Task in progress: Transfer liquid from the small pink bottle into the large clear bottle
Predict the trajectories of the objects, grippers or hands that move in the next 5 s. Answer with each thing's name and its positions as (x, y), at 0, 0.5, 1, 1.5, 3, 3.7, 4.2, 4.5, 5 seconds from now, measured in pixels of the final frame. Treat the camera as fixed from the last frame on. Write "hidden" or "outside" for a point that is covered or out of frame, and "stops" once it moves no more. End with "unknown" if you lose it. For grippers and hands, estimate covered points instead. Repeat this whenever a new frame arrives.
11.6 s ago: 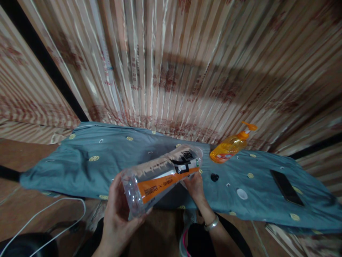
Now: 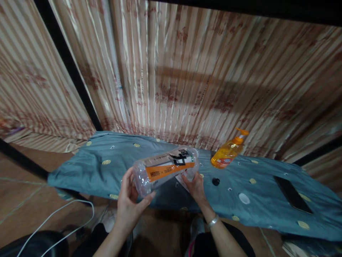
large clear bottle with orange label: (166, 168) (165, 167) (163, 170) stops

